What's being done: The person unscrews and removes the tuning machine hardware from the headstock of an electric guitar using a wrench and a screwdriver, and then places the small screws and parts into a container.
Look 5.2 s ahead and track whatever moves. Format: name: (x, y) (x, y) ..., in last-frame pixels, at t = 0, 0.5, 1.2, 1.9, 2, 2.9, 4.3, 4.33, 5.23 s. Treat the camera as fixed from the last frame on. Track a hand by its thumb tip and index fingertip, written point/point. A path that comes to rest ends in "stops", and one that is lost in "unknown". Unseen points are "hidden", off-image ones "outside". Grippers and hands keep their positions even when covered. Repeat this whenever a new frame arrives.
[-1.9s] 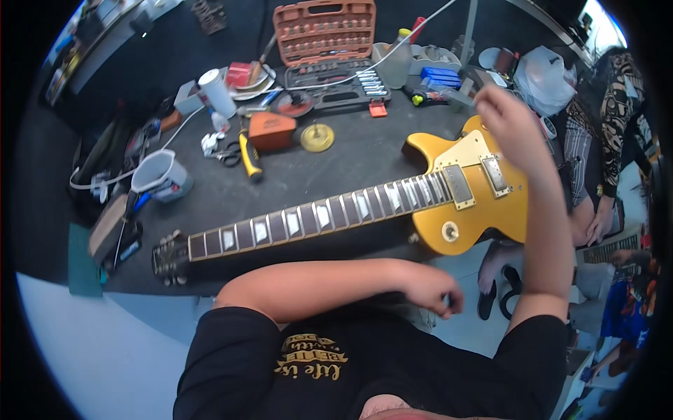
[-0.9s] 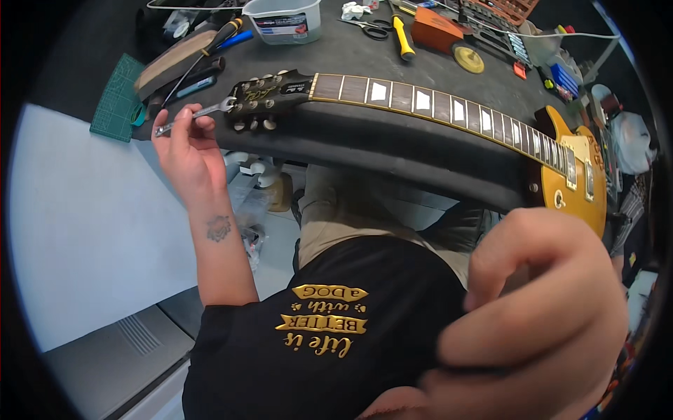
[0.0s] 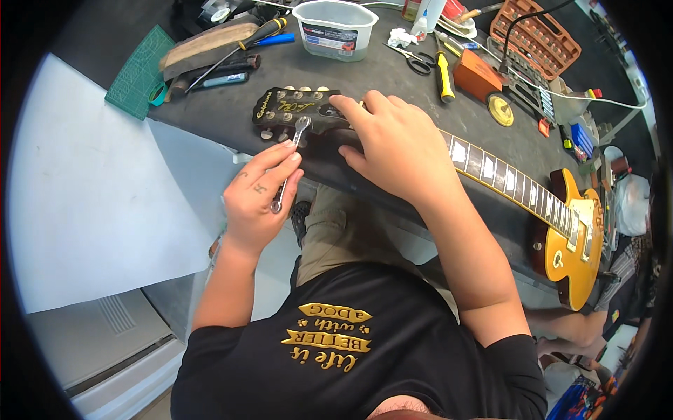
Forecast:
silver combination wrench: (289, 163) (318, 157) (321, 163) (329, 211) (325, 207) (271, 153) (279, 150) (275, 150) (266, 132)
left hand: (297, 171)/(299, 155) (334, 166)/(328, 147) (325, 166)/(329, 150) (335, 223)/(324, 200) (349, 225)/(346, 197) (265, 164)/(269, 150) (278, 148)/(285, 138) (273, 147)/(281, 137) (242, 139)/(248, 133)

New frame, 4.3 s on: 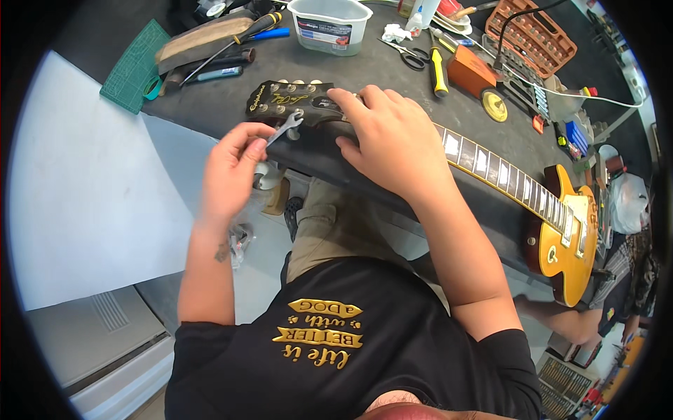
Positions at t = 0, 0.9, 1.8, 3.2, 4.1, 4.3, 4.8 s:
silver combination wrench: (268, 142) (260, 124) (265, 120) (272, 114) (275, 121) (292, 124) (254, 115)
left hand: (267, 139)/(274, 129) (236, 131)/(242, 125) (249, 128)/(264, 114) (243, 126)/(272, 111) (255, 138)/(273, 122) (280, 157)/(286, 134) (240, 127)/(259, 110)
right hand: (352, 137)/(345, 94) (352, 136)/(348, 99) (352, 137)/(344, 95) (350, 132)/(349, 101) (333, 137)/(308, 111) (335, 138)/(311, 108) (338, 140)/(318, 103)

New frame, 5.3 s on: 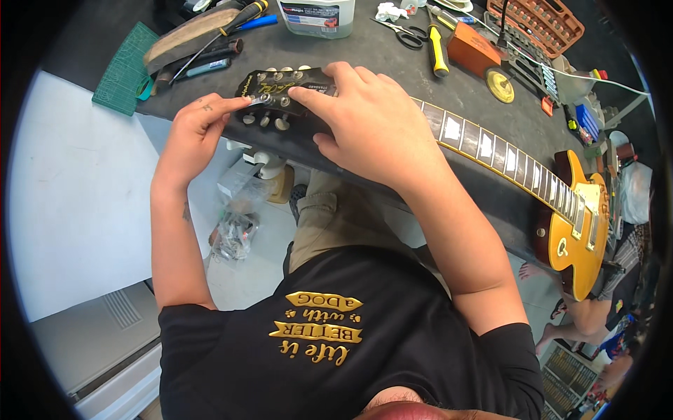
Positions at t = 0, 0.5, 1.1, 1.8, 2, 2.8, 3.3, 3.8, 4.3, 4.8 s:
silver combination wrench: (253, 101) (253, 100) (249, 95) (228, 105) (227, 108) (235, 85) (238, 86) (246, 89) (252, 82) (264, 81)
left hand: (226, 117)/(247, 102) (227, 114)/(249, 100) (238, 130)/(244, 101) (218, 111)/(234, 100) (219, 113)/(234, 101) (224, 89)/(237, 80) (229, 91)/(245, 80) (237, 102)/(245, 83) (235, 90)/(255, 76) (243, 94)/(258, 81)
right hand: (329, 127)/(306, 89) (328, 126)/(305, 91) (330, 126)/(307, 90) (329, 125)/(307, 90) (328, 126)/(305, 91) (330, 123)/(308, 91) (329, 123)/(309, 92) (329, 121)/(311, 93) (331, 119)/(313, 97) (331, 121)/(316, 98)

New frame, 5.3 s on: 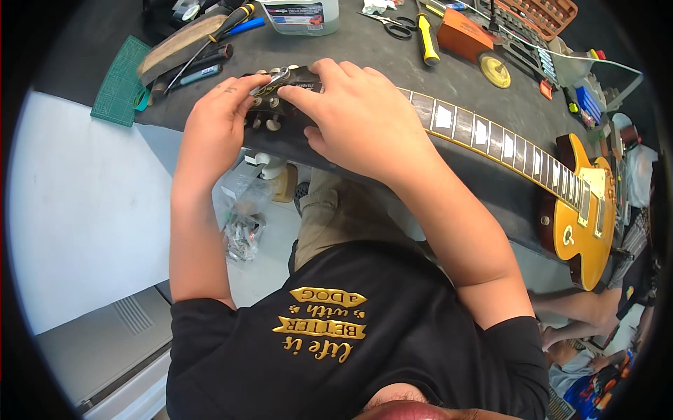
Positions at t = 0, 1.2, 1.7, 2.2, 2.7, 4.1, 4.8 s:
silver combination wrench: (265, 86) (279, 79) (263, 82) (269, 73) (279, 78) (265, 106) hidden
left hand: (246, 94)/(262, 73) (257, 94)/(273, 82) (247, 93)/(263, 75) (244, 77)/(270, 69) (260, 94)/(276, 80) (244, 122)/(264, 104) (362, 178)/(346, 152)
right hand: (320, 117)/(304, 96) (322, 120)/(301, 94) (320, 117)/(304, 94) (321, 115)/(305, 95) (321, 119)/(301, 94) (317, 123)/(305, 87) (371, 146)/(376, 138)

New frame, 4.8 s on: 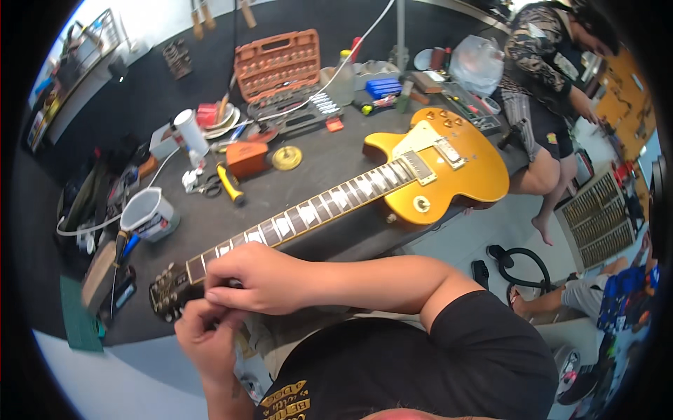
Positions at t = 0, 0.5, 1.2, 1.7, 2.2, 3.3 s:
left hand: (241, 312)/(220, 305) (287, 284)/(285, 281) (281, 285)/(278, 283) (290, 284)/(285, 285) (292, 283)/(287, 285) (155, 280)/(150, 273)
right hand: (216, 298)/(220, 289) (479, 79)/(479, 87) (352, 96)/(360, 96) (313, 104)/(328, 96) (320, 90)/(328, 88) (231, 276)/(229, 267)

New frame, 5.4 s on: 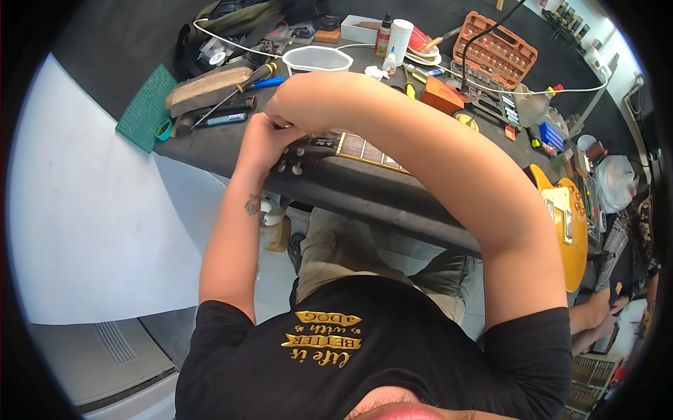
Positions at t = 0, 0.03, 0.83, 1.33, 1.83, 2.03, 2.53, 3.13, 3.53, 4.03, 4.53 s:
left hand: (308, 130)/(305, 120) (306, 130)/(304, 120) (311, 130)/(305, 124) (282, 122)/(279, 120) (293, 128)/(290, 123) (291, 130)/(290, 123) (297, 131)/(295, 124) (285, 131)/(289, 124) (293, 133)/(291, 123) (294, 133)/(293, 124) (288, 133)/(287, 125)
right hand: (302, 127)/(298, 125) (300, 125)/(297, 123) (307, 127)/(299, 122) (283, 94)/(277, 91) (282, 121)/(288, 117) (287, 123)/(288, 120) (286, 122)/(295, 120) (291, 125)/(284, 121) (293, 129)/(290, 125) (293, 129)/(288, 125) (287, 129)/(285, 124)

